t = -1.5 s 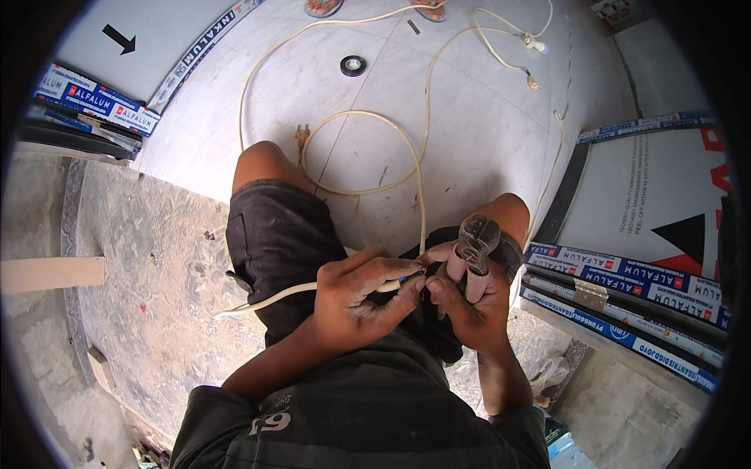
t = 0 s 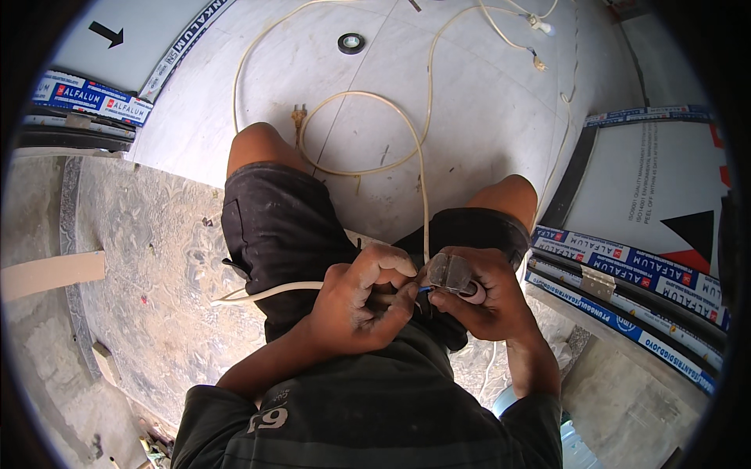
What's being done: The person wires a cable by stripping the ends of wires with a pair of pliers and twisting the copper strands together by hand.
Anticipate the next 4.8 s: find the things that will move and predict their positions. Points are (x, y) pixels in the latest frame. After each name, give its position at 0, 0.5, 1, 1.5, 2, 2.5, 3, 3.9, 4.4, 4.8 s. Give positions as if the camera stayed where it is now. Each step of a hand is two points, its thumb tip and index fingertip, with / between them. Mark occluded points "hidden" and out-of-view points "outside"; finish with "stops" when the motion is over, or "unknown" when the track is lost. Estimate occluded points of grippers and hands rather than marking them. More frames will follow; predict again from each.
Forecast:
pink-handled pliers: (455, 277) (459, 280) (463, 266) (457, 290) (451, 302) (448, 303) (450, 306) (448, 310) (465, 247) (435, 304)
thick white electrical cable: (311, 285) (312, 286) (302, 290) (292, 290) (288, 290) (291, 291) (295, 292) (298, 295) (331, 266) (323, 252)
thin cream cord with plug: (422, 182) (418, 188) (436, 191) (417, 199) (414, 202) (415, 206) (415, 206) (413, 209) (423, 180) (431, 160)
left hand: (408, 287)/(407, 266) (412, 299)/(413, 287) (404, 284)/(408, 272) (391, 298)/(394, 293) (388, 311)/(393, 303) (394, 315)/(398, 310) (397, 323)/(400, 313) (397, 327)/(402, 313) (359, 265)/(368, 250) (357, 251)/(363, 226)
right hand: (426, 293)/(432, 283) (423, 293)/(424, 282) (441, 284)/(451, 252) (470, 308)/(482, 299) (473, 330)/(481, 316) (473, 325)/(474, 310) (474, 326)/(477, 311) (467, 327)/(481, 317) (450, 261)/(445, 238) (435, 304)/(438, 291)

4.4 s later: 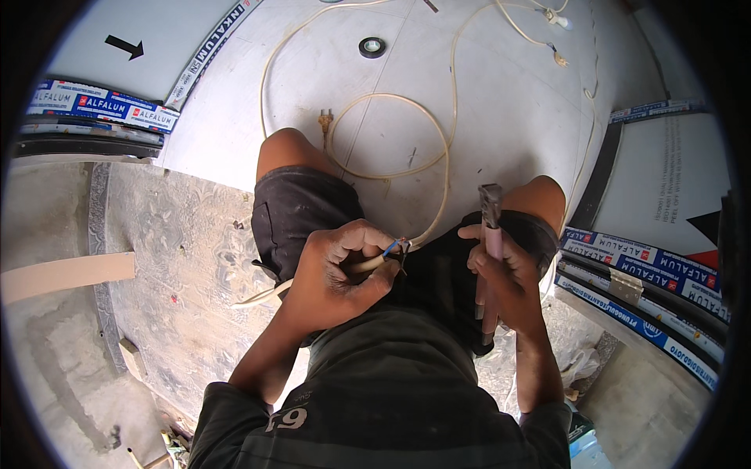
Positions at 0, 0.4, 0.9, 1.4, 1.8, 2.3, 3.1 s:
pink-handled pliers: (490, 249) (462, 307) (471, 311) (486, 316) stops
thick white electrical cable: (358, 267) (350, 254) (349, 252) (368, 256) (304, 259) (304, 260) (331, 254)
thin cream cord with plug: (447, 182) (454, 161) (462, 160) (467, 162) (493, 167) (489, 165) (459, 161)
left hand: (385, 267)/(393, 252) (382, 253)/(388, 228) (391, 254)/(389, 244) (406, 263)/(394, 242) (405, 251)/(408, 232) (410, 250)/(407, 231) (418, 192)/(395, 180)
right hand: (476, 263)/(472, 240) (462, 307)/(465, 294) (423, 246)/(427, 227) (419, 256)/(422, 255) (431, 243)/(425, 223) (437, 238)/(430, 214) (542, 245)/(550, 238)

